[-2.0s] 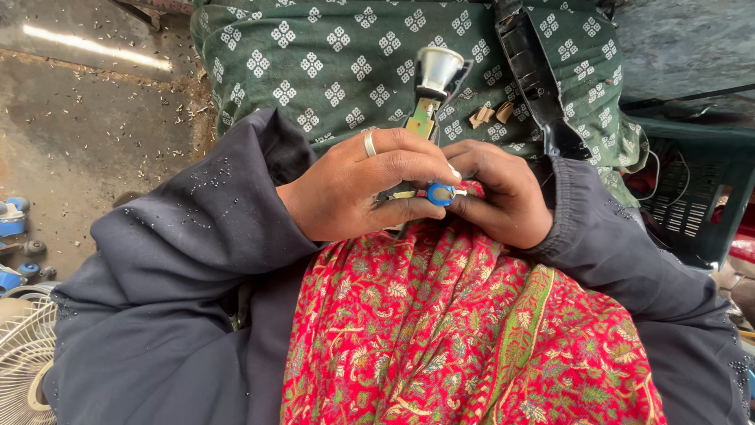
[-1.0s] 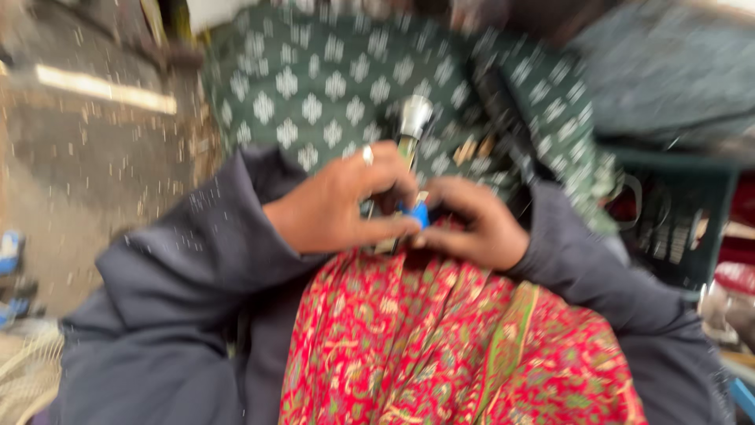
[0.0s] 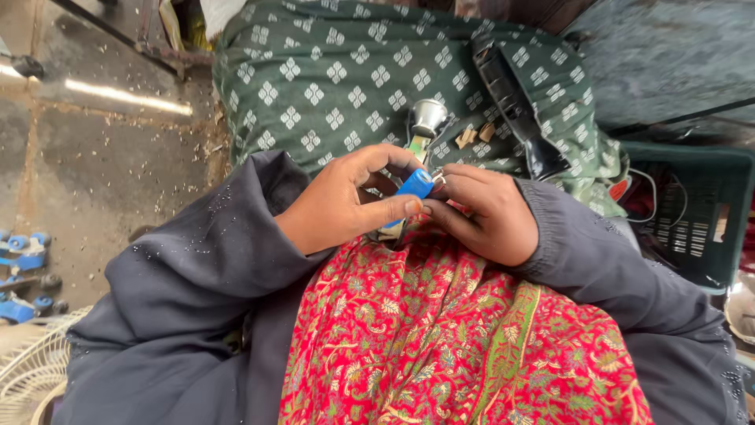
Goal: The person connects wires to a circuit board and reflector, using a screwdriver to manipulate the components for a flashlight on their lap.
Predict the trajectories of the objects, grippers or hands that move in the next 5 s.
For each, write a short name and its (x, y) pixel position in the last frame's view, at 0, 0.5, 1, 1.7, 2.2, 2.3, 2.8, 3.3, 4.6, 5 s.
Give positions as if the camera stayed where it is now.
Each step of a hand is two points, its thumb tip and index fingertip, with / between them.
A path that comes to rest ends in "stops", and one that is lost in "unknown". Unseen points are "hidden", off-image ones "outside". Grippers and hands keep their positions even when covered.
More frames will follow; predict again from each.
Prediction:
open black flashlight body with circuit board and reflector: (416, 153) (416, 153) (411, 173) (415, 158) (411, 114) (414, 104) (395, 107) (409, 104) (428, 152) (410, 148)
blue cylindrical battery: (412, 191) (388, 192) (367, 167) (372, 173) (390, 166) (395, 164) (375, 159) (396, 157) (397, 191) (391, 196)
long yellow-shafted screwdriver with green handle: outside outside outside outside outside outside outside outside (507, 68) (476, 79)
left hand: (413, 209)/(419, 173) (388, 188)/(410, 177) (392, 176)/(394, 158) (424, 140)/(427, 150) (410, 95)/(417, 66) (405, 63)/(417, 36) (380, 43)/(407, 45) (396, 43)/(408, 32) (422, 113)/(451, 87) (395, 85)/(436, 91)
right hand: (431, 214)/(428, 197) (420, 211)/(412, 163) (453, 154)/(447, 108) (549, 167)/(561, 135) (737, 52)/outside outside outside outside (476, 161)/(494, 127) (457, 179)/(477, 139)

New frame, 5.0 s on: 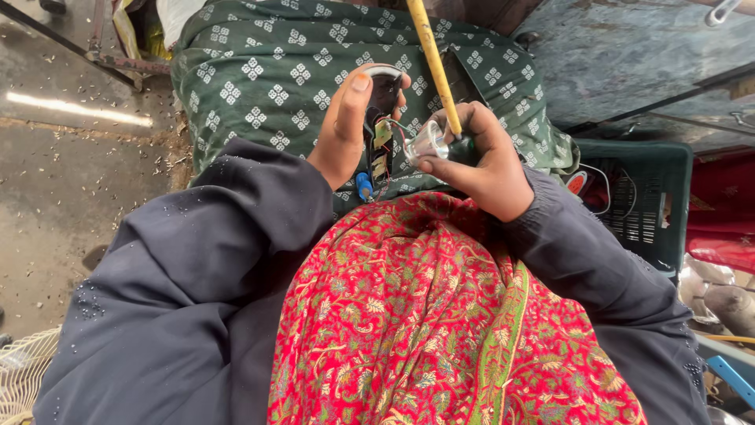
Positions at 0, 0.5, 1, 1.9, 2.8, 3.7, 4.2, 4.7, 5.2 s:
open black flashlight body with circuit board and reflector: (379, 132) (339, 112) (373, 122) (328, 112) (312, 103) (273, 103) (268, 91) (303, 37) (305, 36)
blue cylindrical battery: (363, 185) (348, 174) (352, 173) (346, 171) (348, 169) (313, 167) (303, 162) (319, 138) (306, 150)
long yellow-shafted screwdriver with green handle: (436, 68) (422, 75) (442, 80) (407, 93) (396, 100) (402, 156) (400, 165) (421, 134) (422, 134)
left hand: (362, 76)/(401, 85) (285, 45)/(334, 55) (348, 70)/(372, 41) (287, 42)/(308, 22) (263, 36)/(275, 16) (153, 7)/(198, 11) outside outside outside
right hand: (426, 167)/(442, 128) (432, 159)/(439, 130) (432, 149)/(436, 128) (457, 178)/(460, 152) (456, 169)/(459, 139) (483, 207)/(463, 166) (460, 213)/(445, 187) (466, 201)/(462, 165) (472, 200)/(458, 173)

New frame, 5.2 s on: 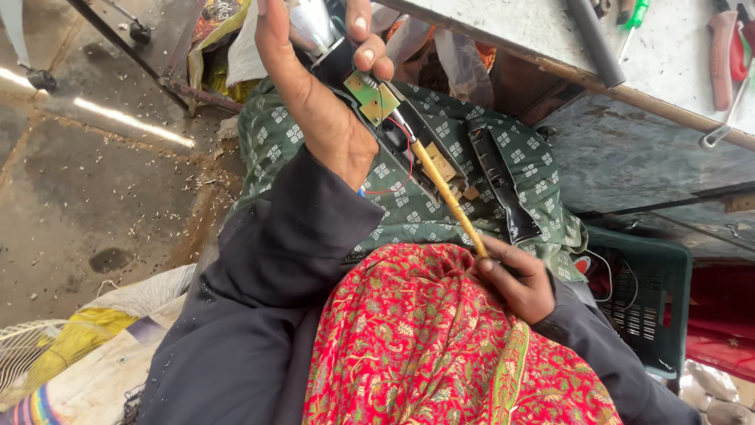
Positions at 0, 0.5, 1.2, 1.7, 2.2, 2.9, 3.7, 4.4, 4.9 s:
open black flashlight body with circuit board and reflector: (380, 109) (368, 98) (409, 164) (413, 169) (383, 145) (375, 141) (377, 142) (389, 120) (395, 113)
blue cylindrical battery: (361, 191) (361, 164) (376, 200) hidden hidden (366, 209) hidden hidden hidden
long yellow-shafted screwdriver with green handle: (448, 198) (473, 176) (648, 117) (487, 168) (478, 204) (456, 238) (459, 237) (449, 235) (461, 232)
left hand: outside/(324, 1) (285, 17)/(313, 24) (409, 73)/(430, 88) (420, 91)/(439, 97) (376, 70)/(399, 78) (385, 81)/(400, 79) (405, 86)/(414, 85) (425, 93)/(420, 91) (431, 97)/(420, 91)
right hand: (485, 266)/(475, 239) (533, 245)/(529, 210) (629, 185)/(655, 141) (531, 244)/(532, 207) (564, 301)/(549, 252) (542, 316)/(520, 278) (545, 317)/(523, 281) (532, 316)/(519, 272) (535, 280)/(537, 260)

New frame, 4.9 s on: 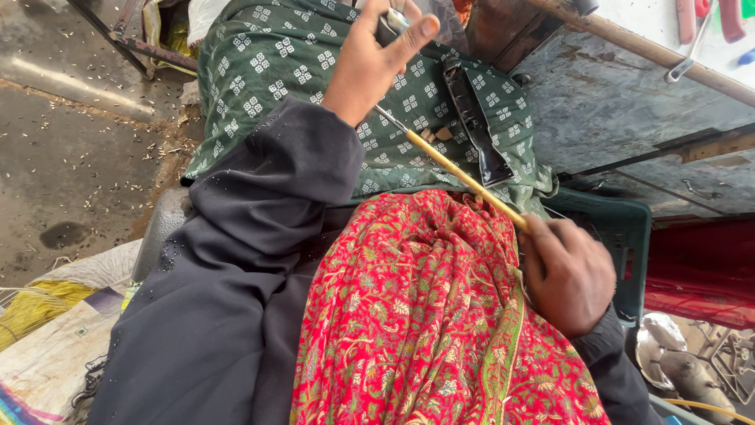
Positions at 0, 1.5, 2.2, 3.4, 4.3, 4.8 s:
open black flashlight body with circuit board and reflector: (387, 47) (388, 62) (418, 34) (435, 41) (439, 53) (432, 60)
blue cylindrical battery: hidden (365, 121) (388, 113) (387, 124) (387, 137) (407, 141)
long yellow-shafted screwdriver with green handle: (466, 179) outside stops
small green screwdriver: hidden outside (464, 111) (462, 125) (477, 111) (473, 123)
left hand: (430, 29)/(416, 24) outside/(404, 16) outside/(436, 12) (463, 5)/(461, 21) (465, 41)/(453, 47) (454, 14)/(449, 34)
right hand: (522, 238)/(526, 218) outside (479, 134)/(472, 102) (477, 144)/(453, 119) (486, 140)/(484, 106) (485, 138)/(473, 124)

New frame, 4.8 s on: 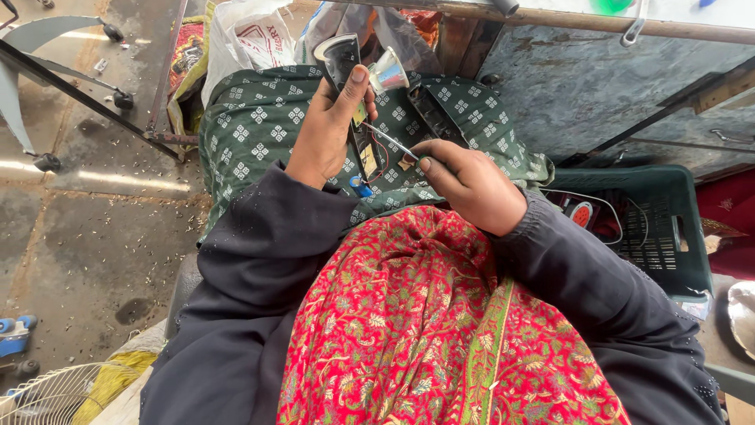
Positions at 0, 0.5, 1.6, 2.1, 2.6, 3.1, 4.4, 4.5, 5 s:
open black flashlight body with circuit board and reflector: (356, 112) (356, 115) (362, 124) (356, 123) (353, 129) (351, 127) (369, 129) (370, 131) (362, 134)
blue cylindrical battery: (360, 187) (352, 186) (354, 188) (341, 190) (339, 191) (336, 190) hidden hidden hidden
small green screwdriver: (409, 153) (407, 156) (418, 156) (406, 168) (401, 168) (401, 166) (411, 175) (412, 177) (403, 162)
left hand: (357, 72)/(365, 85) (356, 74)/(366, 85) (367, 95)/(370, 91) (350, 77)/(373, 92) (360, 84)/(378, 95) (361, 83)/(376, 92) (387, 103)/(381, 101) (387, 104)/(381, 96) (374, 94)/(374, 102)
right hand: (423, 164)/(412, 154) (419, 161)/(401, 165) (417, 168)/(414, 144) (409, 181)/(397, 164) (405, 184)/(394, 166) (405, 183)/(393, 166) (408, 187)/(400, 163) (408, 187)/(399, 163) (410, 182)/(405, 155)

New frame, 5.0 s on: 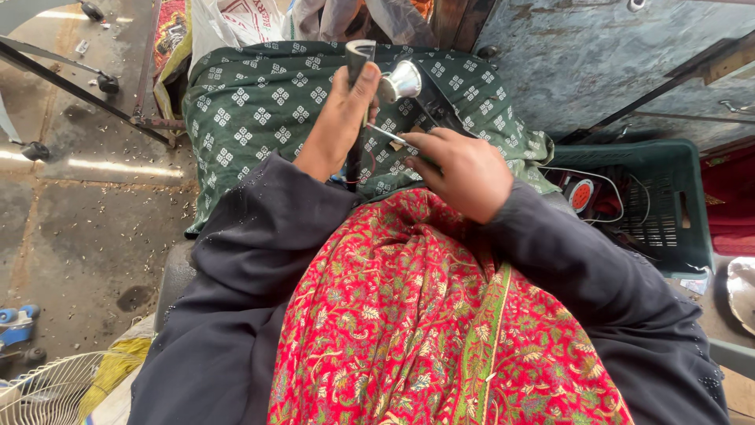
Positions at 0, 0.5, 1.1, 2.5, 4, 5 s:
small green screwdriver: (403, 143) (414, 153) (412, 155) (405, 163) (403, 154) (384, 144)
left hand: (370, 72)/(372, 81) (349, 73)/(392, 76) (334, 75)/(379, 75) (341, 83)/(372, 70) (322, 74)/(366, 85) (340, 86)/(362, 67)
right hand: (411, 164)/(406, 136) (427, 159)/(419, 172) (427, 159)/(401, 166) (413, 167)/(393, 151) (407, 169)/(391, 148) (414, 174)/(391, 132)

